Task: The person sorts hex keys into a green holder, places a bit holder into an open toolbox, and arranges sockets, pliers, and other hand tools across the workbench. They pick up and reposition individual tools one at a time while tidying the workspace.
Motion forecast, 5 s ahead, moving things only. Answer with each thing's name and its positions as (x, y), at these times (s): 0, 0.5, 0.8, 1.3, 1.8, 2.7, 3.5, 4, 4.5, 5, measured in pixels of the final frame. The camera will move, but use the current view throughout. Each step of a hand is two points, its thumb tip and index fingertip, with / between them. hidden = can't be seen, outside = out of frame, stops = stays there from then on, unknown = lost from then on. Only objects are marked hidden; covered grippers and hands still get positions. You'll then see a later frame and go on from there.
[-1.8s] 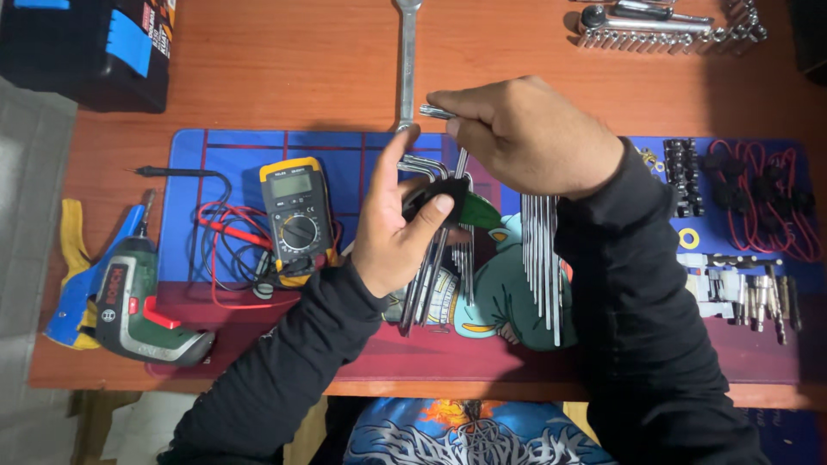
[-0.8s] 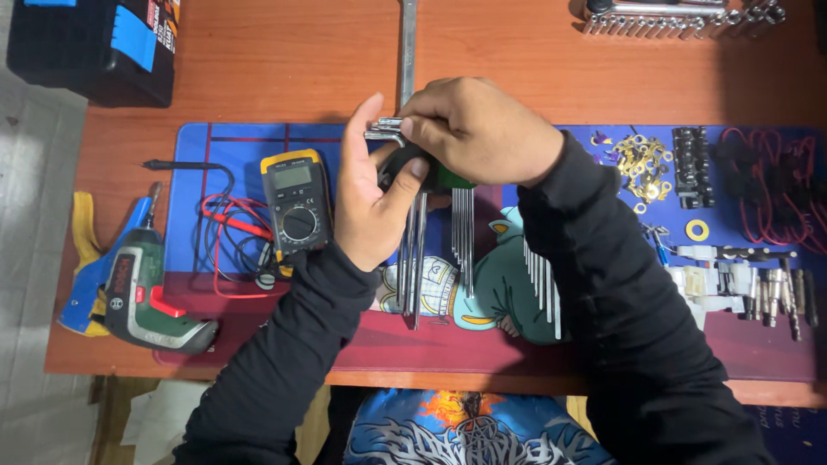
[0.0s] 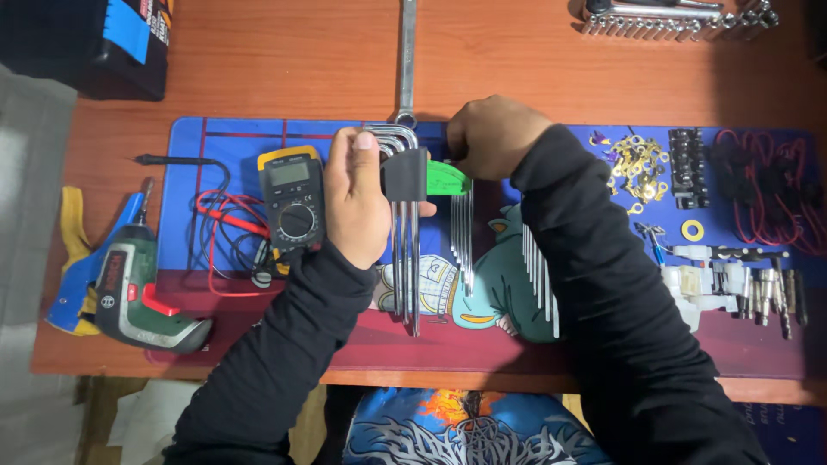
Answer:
black and green hex key holder with keys: (419, 176) (428, 185) (429, 194) (447, 209) (450, 217) (449, 219) (434, 211) (436, 209) (439, 209) (449, 216)
long silver hex key: (470, 213) (476, 205) (515, 170) (540, 100) (520, 120) (483, 129) (445, 109) (444, 112) (453, 111) (471, 121)
medium-long silver hex key: hidden hidden hidden hidden hidden hidden hidden (473, 193) (556, 116) (514, 130)
left hand: (363, 139)/(381, 149) (405, 153)/(401, 135) (417, 165)/(412, 132) (451, 218)/(441, 129) (454, 227)/(449, 134) (452, 220)/(438, 136) (432, 206)/(426, 124) (436, 206)/(423, 128) (438, 209)/(428, 132) (450, 215)/(441, 139)
right hand: (455, 169)/(461, 156) (472, 156)/(474, 141) (530, 84)/(530, 79) outside/(601, 10) outside/(557, 15) (509, 67)/(491, 41) (453, 171)/(456, 160) (466, 162)/(459, 149) (637, 34)/(622, 47) (579, 43)/(567, 48)

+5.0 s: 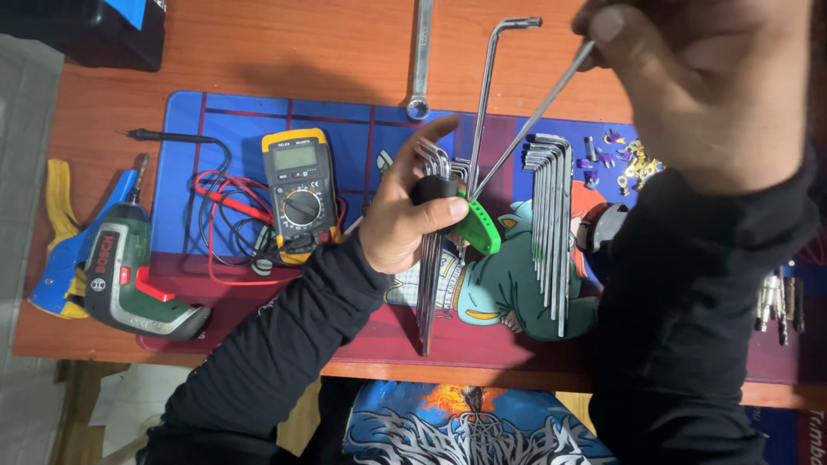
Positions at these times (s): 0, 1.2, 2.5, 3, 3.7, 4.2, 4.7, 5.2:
black and green hex key holder with keys: (457, 209) (471, 222) (448, 195) (448, 200) (456, 205) (464, 209) (457, 195) (446, 189)
long silver hex key: (485, 106) (515, 128) (461, 91) (463, 94) (474, 102) (490, 113) (469, 95) (450, 90)
medium-long silver hex key: (534, 120) (515, 141) (463, 143) (464, 149) (473, 154) (487, 161) (471, 146) (456, 137)
medium silver hex key: hidden hidden hidden (490, 175) (529, 131) (513, 136) (478, 162) (462, 154)
left hand: (459, 209)/(451, 124) (472, 222)/(469, 139) (448, 194)/(434, 116) (449, 202)/(437, 119) (456, 203)/(446, 123) (469, 207)/(454, 126) (459, 190)/(439, 118) (444, 180)/(426, 117)
right hand: (615, 22)/(600, 27) (539, 56)/(533, 43) (466, 156)/(473, 149) (480, 139)/(473, 130) (597, 46)/(595, 30) (545, 53)/(537, 39) (488, 123)/(454, 94) (464, 161)/(469, 151)

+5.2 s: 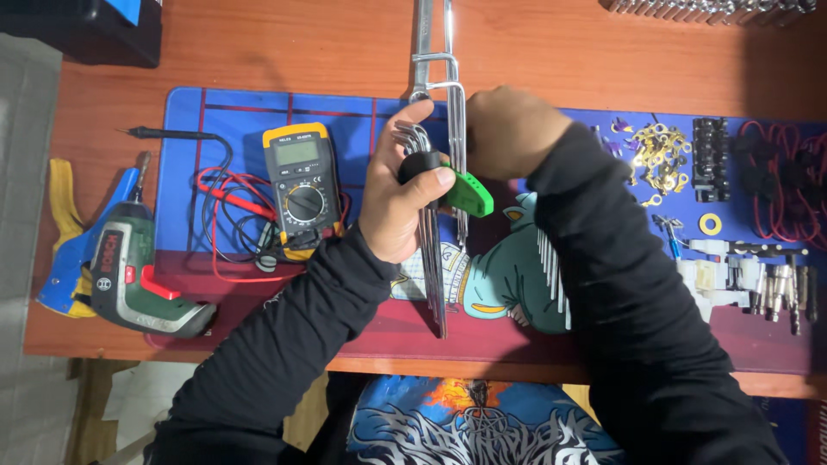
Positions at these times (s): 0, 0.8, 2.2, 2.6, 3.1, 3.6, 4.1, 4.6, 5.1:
black and green hex key holder with keys: (446, 182) (452, 190) (459, 196) (451, 189) (448, 185) (454, 193) (457, 195) (464, 197) (463, 199)
long silver hex key: (452, 83) (466, 92) (485, 104) (466, 95) (457, 93) (469, 97) (473, 100) (483, 102) (484, 106)
medium-long silver hex key: (457, 130) (470, 139) (483, 149) (467, 138) (460, 133) (471, 142) (474, 144) (481, 146) (483, 151)
medium silver hex key: (463, 147) (475, 154) (487, 165) (471, 153) (466, 148) (476, 159) (479, 160) (486, 163) (487, 166)
medium-short silver hex key: hidden (543, 147) (499, 136) (476, 163) (471, 170) (479, 177) (482, 179) (489, 180) (491, 184)
short silver hex key: hidden hidden hidden hidden hidden hidden (530, 157) (518, 143) (498, 160)
left hand: (445, 174)/(427, 110) (453, 183)/(437, 116) (462, 190)/(444, 122) (452, 178)/(437, 113) (447, 176)/(435, 112) (454, 187)/(442, 125) (456, 190)/(445, 126) (462, 190)/(454, 127) (462, 190)/(453, 129)
right hand: (464, 155)/(469, 145) (549, 84)/(550, 78) (521, 82)/(505, 65) (492, 118)/(474, 112) (478, 144)/(473, 139) (441, 167)/(439, 147) (541, 83)/(537, 78) (538, 65)/(544, 69) (511, 118)/(505, 96)

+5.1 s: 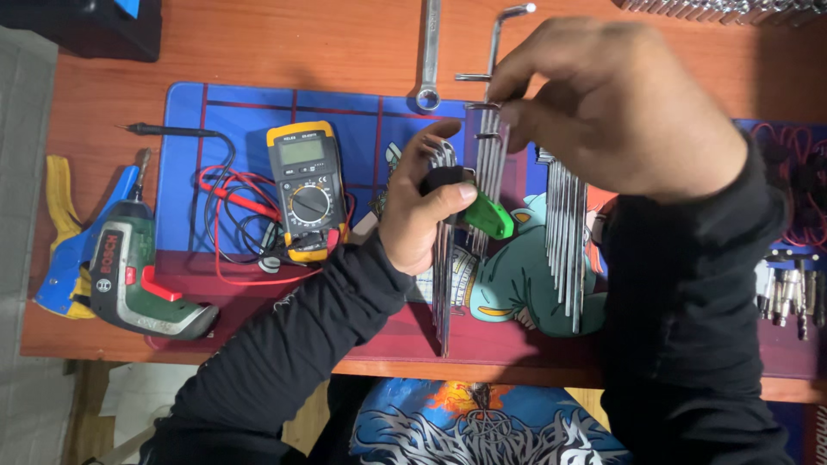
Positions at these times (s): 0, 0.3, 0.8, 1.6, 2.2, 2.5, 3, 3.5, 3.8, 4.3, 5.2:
black and green hex key holder with keys: (468, 199) (460, 189) (454, 189) (458, 194) (465, 196) (462, 193) (456, 184) (459, 186) (450, 179) (458, 187) (450, 174)
long silver hex key: (488, 103) (475, 90) (460, 88) (472, 88) (482, 93) (477, 91) (464, 81) (469, 84) (455, 75) (471, 81) (456, 72)
medium-long silver hex key: (487, 150) (476, 138) (465, 135) (475, 140) (483, 143) (479, 142) (468, 130) (473, 133) (460, 123) (473, 132) (463, 108)
medium silver hex key: (492, 165) (482, 154) (470, 150) (480, 157) (487, 160) (484, 157) (473, 145) (479, 149) (466, 137) (478, 148) (469, 139)
medium-short silver hex key: (496, 183) (488, 179) (474, 171) (484, 176) (490, 178) (488, 177) (477, 166) (483, 169) (471, 158) (483, 167) (473, 205)
short silver hex key: (503, 161) (486, 180) (478, 185) (487, 190) (493, 193) (491, 190) (480, 179) hidden hidden hidden hidden
small thin silver hex key: hidden hidden hidden (523, 146) (513, 153) (494, 159) (482, 190) hidden hidden hidden hidden
left hand: (466, 190)/(456, 127) (459, 181)/(446, 123) (449, 178)/(441, 114) (453, 186)/(450, 119) (458, 188)/(460, 123) (454, 190)/(452, 126) (450, 172)/(444, 116) (455, 177)/(448, 117) (444, 168)/(439, 109) (454, 177)/(449, 111) (446, 168)/(434, 106)
right hand: (516, 117)/(509, 95) (499, 154)/(484, 127) (480, 154)/(484, 146) (554, 75)/(552, 70) (531, 91)/(535, 73) (502, 120)/(499, 99) (511, 181)/(480, 166) (527, 154)/(480, 131) (511, 185)/(467, 174) (513, 130)/(471, 99) (452, 211)/(451, 160)

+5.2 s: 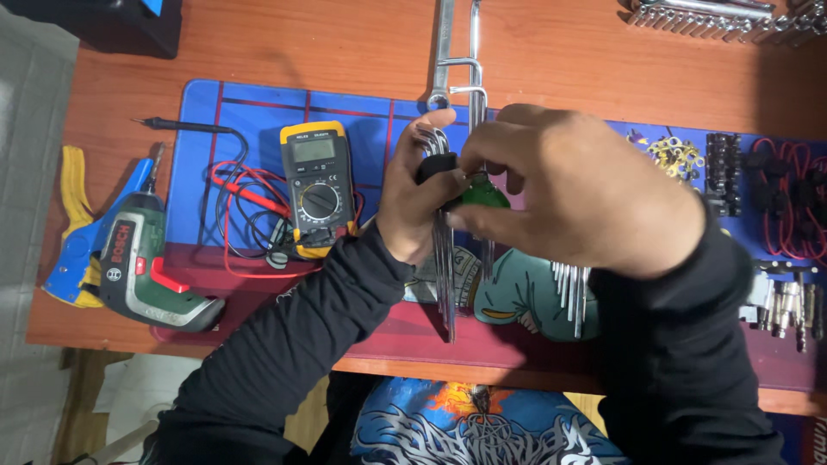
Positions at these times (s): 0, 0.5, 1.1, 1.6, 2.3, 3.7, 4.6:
black and green hex key holder with keys: (461, 185) (460, 181) (462, 180) (469, 187) (469, 192) (476, 197) (476, 200)
long silver hex key: (473, 88) (467, 84) (471, 84) (481, 93) (490, 98) (500, 106) (505, 106)
medium-long silver hex key: (478, 123) (472, 130) (476, 129) (484, 139) (490, 145) (500, 154) (499, 181)
medium silver hex key: (482, 152) (477, 146) (481, 146) (490, 156) (492, 232) hidden hidden
left hand: (459, 178)/(449, 119) (458, 174)/(446, 115) (463, 176)/(446, 115) (469, 183)/(454, 123) (471, 185)/(454, 125) (479, 193)/(463, 132) (479, 193)/(459, 130)
right hand: (468, 219)/(469, 170) (502, 188)/(486, 167) (507, 183)/(501, 168) (504, 128)/(470, 83) (526, 191)/(506, 180) (505, 119)/(493, 69) (571, 130)/(527, 113)

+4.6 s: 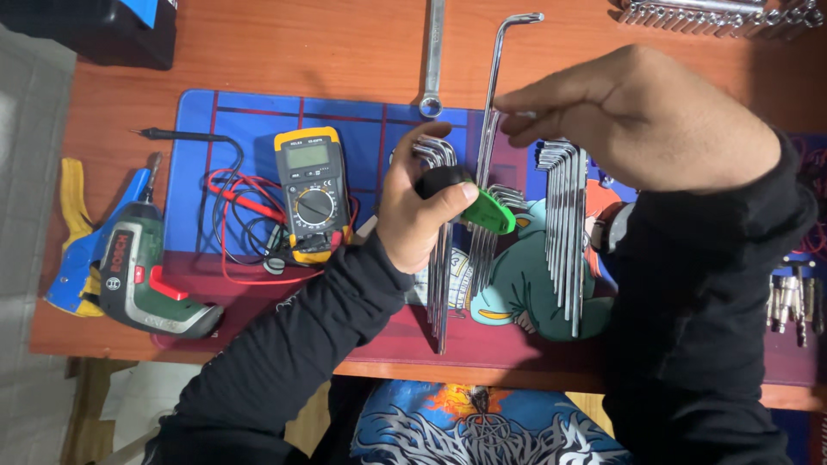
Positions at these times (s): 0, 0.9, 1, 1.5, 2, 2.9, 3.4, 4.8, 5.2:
black and green hex key holder with keys: (467, 198) (462, 193) (466, 195) (466, 204) (450, 191) (441, 177) (450, 172) (442, 173) (449, 162)
long silver hex key: (491, 103) (480, 98) (487, 99) (496, 121) (459, 207) (455, 226) (462, 223) hidden hidden
left hand: (468, 191)/(447, 128) (463, 188)/(443, 127) (468, 187)/(448, 126) (471, 196)/(451, 128) (455, 180)/(428, 117) (444, 167)/(413, 107) (466, 167)/(417, 103) (442, 179)/(460, 147) (458, 162)/(461, 142)
right hand: (555, 124)/(511, 110) (538, 98)/(523, 90) (554, 39)/(545, 23) (580, 47)/(544, 34) (514, 147)/(486, 130) (493, 162)/(468, 145) (499, 152)/(480, 142) (462, 164)/(458, 144) (480, 158)/(470, 126)

